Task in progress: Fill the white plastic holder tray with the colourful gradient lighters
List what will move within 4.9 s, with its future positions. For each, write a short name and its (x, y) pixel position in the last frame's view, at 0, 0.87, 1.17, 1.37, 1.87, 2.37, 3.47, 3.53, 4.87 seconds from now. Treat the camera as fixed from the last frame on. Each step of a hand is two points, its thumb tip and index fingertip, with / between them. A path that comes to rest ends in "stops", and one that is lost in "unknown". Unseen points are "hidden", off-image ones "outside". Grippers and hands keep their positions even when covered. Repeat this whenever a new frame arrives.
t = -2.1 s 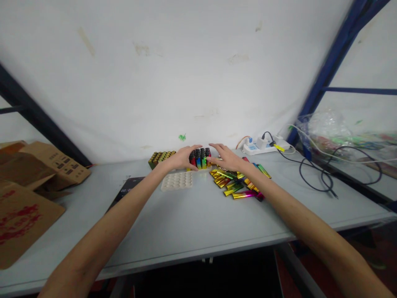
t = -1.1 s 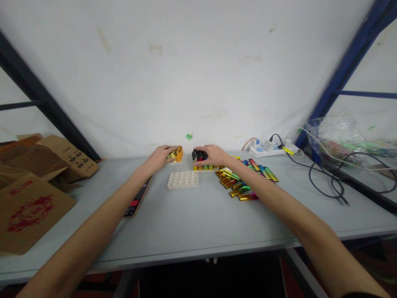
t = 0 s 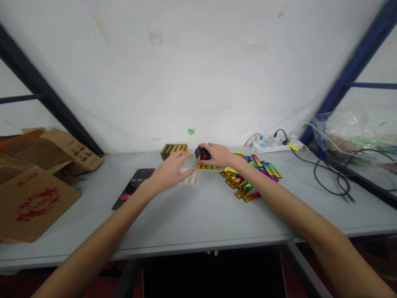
empty white plastic holder tray: (187, 176) (180, 173) (182, 169) (195, 167) (202, 162) stops
white holder tray with gradient lighters: (208, 161) (204, 172) (201, 185) (199, 194) (202, 191) (204, 191) (205, 185) stops
pile of colourful gradient lighters: (250, 178) (250, 178) (250, 178) (250, 178) (248, 178) (250, 170) stops
left hand: (195, 168)/(193, 156) (177, 182)/(173, 176) (183, 177)/(181, 173) (191, 178)/(193, 172) (178, 178)/(182, 165) (201, 210)/(193, 171) (204, 199)/(200, 171) (204, 198)/(199, 168) (197, 203)/(200, 171)
right hand: (198, 163)/(198, 147) (196, 180)/(189, 161) (196, 197)/(184, 175) (194, 209)/(176, 185) (252, 217)/(238, 192) (226, 182)/(221, 170) (193, 190)/(194, 174) (195, 187)/(195, 172) (222, 188)/(213, 168)

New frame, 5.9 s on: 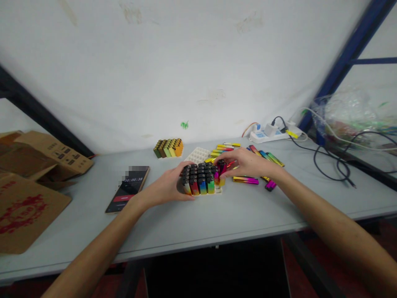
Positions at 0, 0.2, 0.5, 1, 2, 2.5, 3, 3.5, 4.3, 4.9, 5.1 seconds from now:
bunch of pink gradient lighters: (220, 170) (223, 168) (233, 151) (236, 154) hidden hidden hidden hidden hidden hidden hidden
bunch of pink gradient lighters: (216, 178) (217, 178) (217, 176) (217, 176) (220, 169) (233, 152) (231, 152) (228, 154) hidden hidden hidden
right hand: (220, 179)/(213, 166) (221, 174)/(215, 164) (228, 154)/(227, 146) (233, 155)/(235, 148) (218, 172)/(218, 168) (230, 151)/(231, 147) (232, 153)/(229, 144) (233, 151)/(231, 145) (205, 194)/(200, 162) (212, 181)/(207, 167) (215, 178)/(212, 168)

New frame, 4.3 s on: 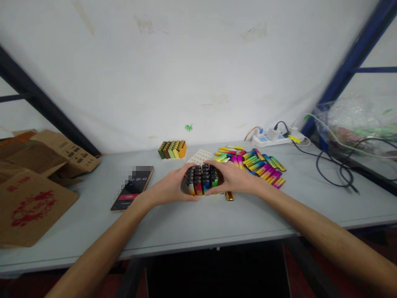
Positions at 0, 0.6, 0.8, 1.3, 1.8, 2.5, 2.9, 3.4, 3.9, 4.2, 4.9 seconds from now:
bunch of green gradient lighters: (214, 176) (214, 174) (218, 172) (238, 159) hidden hidden hidden hidden hidden hidden hidden
bunch of green gradient lighters: hidden hidden hidden (214, 180) (214, 179) (214, 175) (217, 170) (245, 150) (238, 157) hidden hidden
green gradient lighter: hidden hidden hidden hidden hidden hidden hidden (213, 177) (214, 177) (214, 177) (236, 149)
right hand: (207, 196)/(203, 164) (214, 183)/(210, 169) (217, 180)/(215, 170) (235, 160)/(231, 159) (237, 166)/(234, 161) (211, 186)/(207, 169) (215, 176)/(214, 166) (239, 148)/(244, 147) (243, 154)/(250, 154) (228, 156)/(228, 151) (230, 153)/(231, 143)

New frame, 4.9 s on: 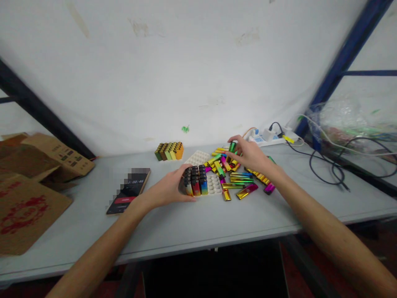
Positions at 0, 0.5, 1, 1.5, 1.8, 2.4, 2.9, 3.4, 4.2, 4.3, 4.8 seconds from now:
green gradient lighter: (232, 150) (240, 159) (241, 160) hidden hidden hidden hidden hidden hidden hidden hidden
bunch of blue gradient lighters: hidden hidden (203, 176) (204, 173) (209, 175) (237, 153) hidden hidden hidden hidden hidden
bunch of blue gradient lighters: hidden hidden hidden hidden (204, 182) (204, 181) (204, 181) (205, 179) (230, 156) (227, 157) hidden
right hand: (226, 154)/(228, 144) (243, 151)/(245, 153) (203, 193)/(198, 165) (204, 188)/(200, 162) (208, 182)/(204, 166) (231, 152)/(234, 148) (221, 160)/(221, 154) (205, 186)/(201, 172) (229, 155)/(229, 151) (232, 154)/(232, 150) (203, 186)/(200, 178)

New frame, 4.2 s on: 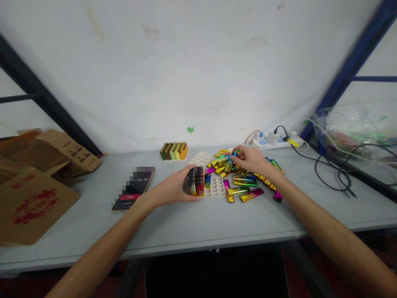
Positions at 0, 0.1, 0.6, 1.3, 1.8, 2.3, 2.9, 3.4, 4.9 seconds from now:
blue gradient lighter: (208, 180) (208, 180) (207, 179) (228, 166) hidden hidden hidden hidden hidden
bunch of red gradient lighters: hidden hidden hidden (199, 179) (200, 179) (203, 176) (210, 172) (233, 158) hidden
left hand: (200, 201)/(199, 169) (200, 201)/(199, 169) (200, 201)/(200, 169) (199, 201)/(199, 169) (201, 200)/(199, 171) (199, 197)/(199, 171) (199, 192)/(199, 170) stops
right hand: (233, 157)/(233, 153) (236, 156)/(236, 152) (206, 186)/(203, 179) (227, 159)/(235, 166) (198, 192)/(195, 168) (200, 192)/(198, 165) (206, 176)/(205, 167) (228, 159)/(230, 155) (212, 166)/(209, 159)

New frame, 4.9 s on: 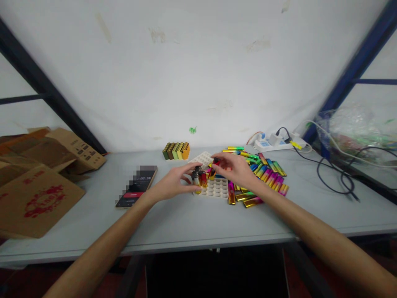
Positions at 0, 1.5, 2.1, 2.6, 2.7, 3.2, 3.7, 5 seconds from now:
red gradient lighter: (204, 179) (206, 174) (214, 169) (208, 173) (210, 174) (210, 172) hidden hidden
bunch of silver-gold gradient lighters: (196, 176) (197, 176) (196, 177) (194, 177) (195, 176) (194, 174) (196, 176) (222, 162)
left hand: (201, 189)/(204, 166) (204, 188)/(204, 167) (205, 186)/(205, 169) (198, 191)/(203, 167) (199, 192)/(202, 169) (195, 183)/(196, 168) (195, 184)/(196, 174) (223, 166)/(226, 161)
right hand: (214, 166)/(211, 159) (209, 171)/(208, 168) (219, 166)/(218, 162) (211, 183)/(212, 180) (213, 178)/(217, 177) (212, 173)/(211, 169) (195, 188)/(196, 178) (229, 163)/(229, 154)

